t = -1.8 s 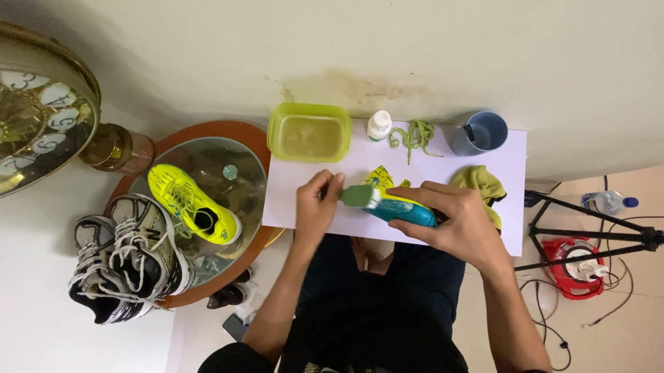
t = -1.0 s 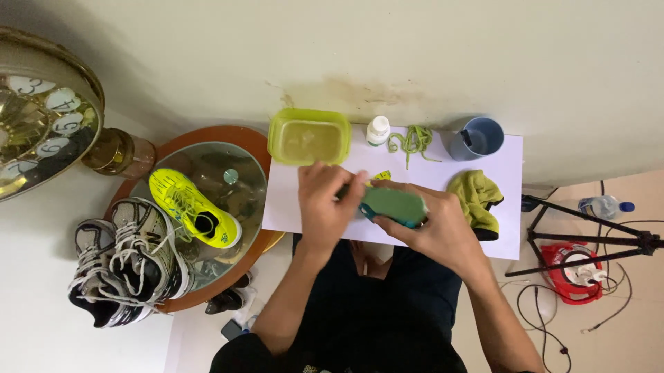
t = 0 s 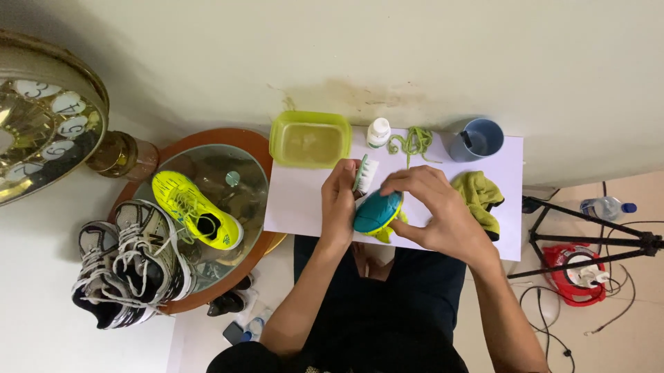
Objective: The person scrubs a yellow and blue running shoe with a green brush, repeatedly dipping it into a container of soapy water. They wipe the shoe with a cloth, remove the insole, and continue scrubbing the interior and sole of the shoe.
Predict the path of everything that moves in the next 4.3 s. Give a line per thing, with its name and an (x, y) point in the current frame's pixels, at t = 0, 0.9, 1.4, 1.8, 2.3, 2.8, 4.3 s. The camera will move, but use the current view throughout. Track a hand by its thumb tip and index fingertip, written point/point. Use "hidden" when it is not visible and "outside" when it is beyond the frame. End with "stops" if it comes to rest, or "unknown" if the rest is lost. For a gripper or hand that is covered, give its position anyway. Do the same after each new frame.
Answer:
yellow and blue running shoe: (379, 211) (370, 211) (372, 212) (378, 213) (387, 219) (381, 216) (409, 228)
green scrub brush: (363, 178) (351, 181) (352, 178) (352, 175) (368, 188) (357, 188) (398, 208)
left hand: (348, 164)/(367, 171) (346, 160)/(322, 169) (342, 154)/(325, 166) (343, 153)/(329, 168) (362, 168)/(357, 186) (348, 170)/(346, 188) (396, 187)/(384, 204)
right hand: (386, 220)/(380, 189) (380, 206)/(390, 182) (383, 208)/(393, 187) (385, 218)/(397, 197) (398, 229)/(398, 201) (390, 223)/(388, 194) (425, 243)/(425, 208)

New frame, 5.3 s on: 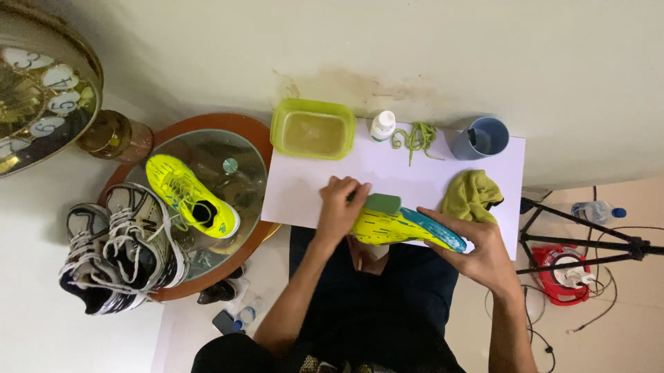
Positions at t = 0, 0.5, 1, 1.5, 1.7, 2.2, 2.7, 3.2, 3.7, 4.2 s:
yellow and blue running shoe: (402, 226) (399, 209) (396, 208) (396, 219) (394, 221) (392, 221) (400, 223) stops
green scrub brush: (375, 202) (325, 186) (347, 184) (338, 191) (369, 201) (357, 201) (314, 134) (309, 133) (346, 190) (370, 218)
left hand: (369, 184)/(362, 200) (314, 171)/(313, 192) (332, 172)/(341, 183) (331, 191)/(325, 195) (364, 206)/(359, 205) (355, 206)/(352, 200) (309, 145)/(309, 137) (305, 146)/(296, 126) (346, 199)/(344, 187) (369, 230)/(365, 223)
right hand: (427, 245)/(424, 213) (423, 228)/(428, 191) (410, 225)/(422, 189) (424, 236)/(419, 202) (417, 238)/(410, 206) (417, 239)/(412, 209) (429, 247)/(420, 211) (433, 245)/(422, 208) (435, 244)/(421, 208) (431, 246)/(418, 212)

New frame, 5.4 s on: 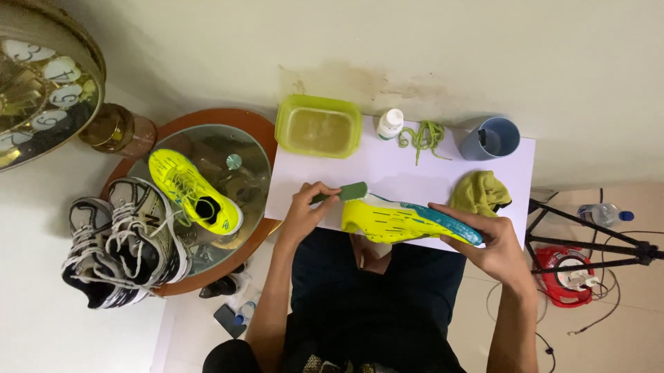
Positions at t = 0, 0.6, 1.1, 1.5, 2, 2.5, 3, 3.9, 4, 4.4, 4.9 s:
yellow and blue running shoe: (406, 222) (406, 222) (404, 223) (404, 226) (405, 224) (392, 223) (381, 224) (373, 218) (374, 225) (377, 224) (397, 222)
green scrub brush: (345, 193) (343, 195) (371, 203) (382, 206) (379, 203) (391, 205) (391, 211) (413, 231) (396, 217) (400, 219) (332, 202)
left hand: (337, 197)/(338, 195) (340, 196)/(333, 199) (368, 200)/(360, 203) (379, 205)/(373, 207) (375, 201)/(371, 204) (388, 204)/(382, 199) (386, 209)/(378, 205) (410, 228)/(399, 222) (390, 213)/(383, 209) (395, 215)/(381, 214) (329, 201)/(324, 204)
right hand: (441, 242)/(434, 207) (441, 242)/(435, 207) (439, 242)/(430, 207) (433, 243)/(423, 210) (433, 242)/(422, 211) (413, 231)/(406, 206) (410, 232)/(397, 203) (396, 228)/(384, 207) (401, 228)/(392, 206) (402, 227)/(390, 205) (423, 241)/(415, 210)

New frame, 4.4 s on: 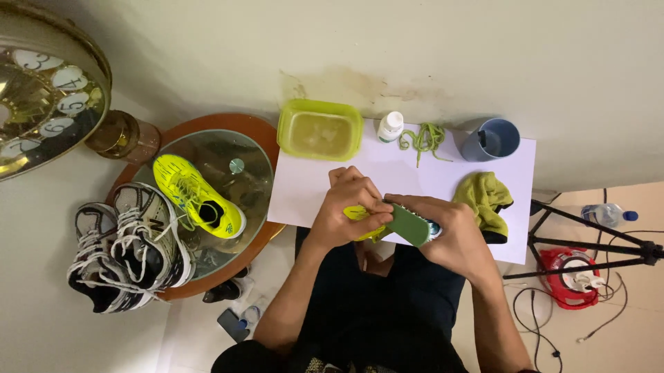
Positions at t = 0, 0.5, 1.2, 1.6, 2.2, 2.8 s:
yellow and blue running shoe: (378, 226) (398, 223) (402, 224) (408, 224) (412, 221) (410, 216)
green scrub brush: (400, 221) (334, 204) (330, 195) (353, 200) (353, 198) (350, 190)
left hand: (395, 216)/(382, 215) (331, 203)/(326, 207) (328, 195)/(324, 200) (350, 199)/(345, 203) (350, 197)/(343, 200) (346, 192)/(341, 194)
right hand: (403, 228)/(391, 207) (424, 242)/(416, 211) (430, 247)/(425, 216) (441, 244)/(438, 213) (450, 234)/(450, 204) (454, 230)/(452, 204)

